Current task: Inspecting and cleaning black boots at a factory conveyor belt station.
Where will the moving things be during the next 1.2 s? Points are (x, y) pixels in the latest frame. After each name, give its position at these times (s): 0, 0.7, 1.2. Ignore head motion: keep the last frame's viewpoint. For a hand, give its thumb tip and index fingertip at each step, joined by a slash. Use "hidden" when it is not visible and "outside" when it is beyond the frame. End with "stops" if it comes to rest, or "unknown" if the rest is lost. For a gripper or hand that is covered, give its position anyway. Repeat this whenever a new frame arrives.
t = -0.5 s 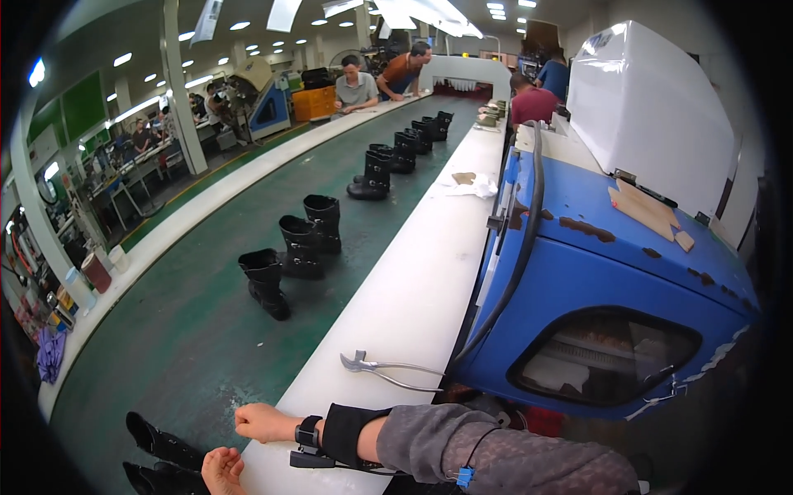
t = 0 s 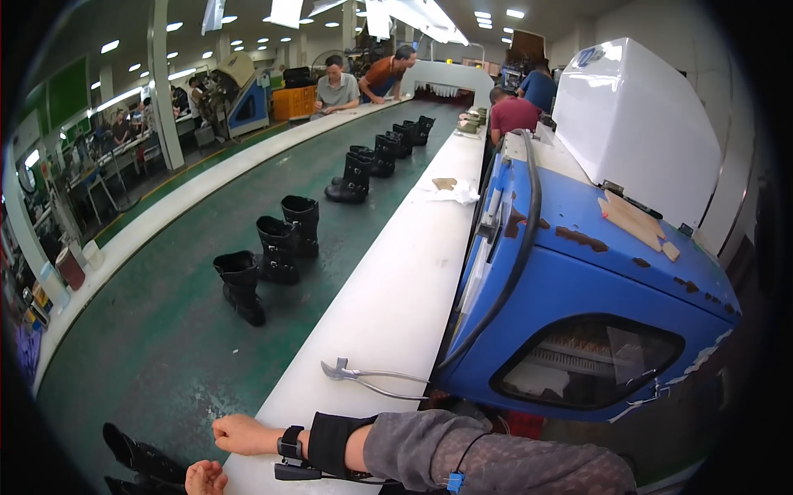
left hand: (196, 469)/(205, 461) (201, 466)/(208, 459) (213, 457)/(220, 454)

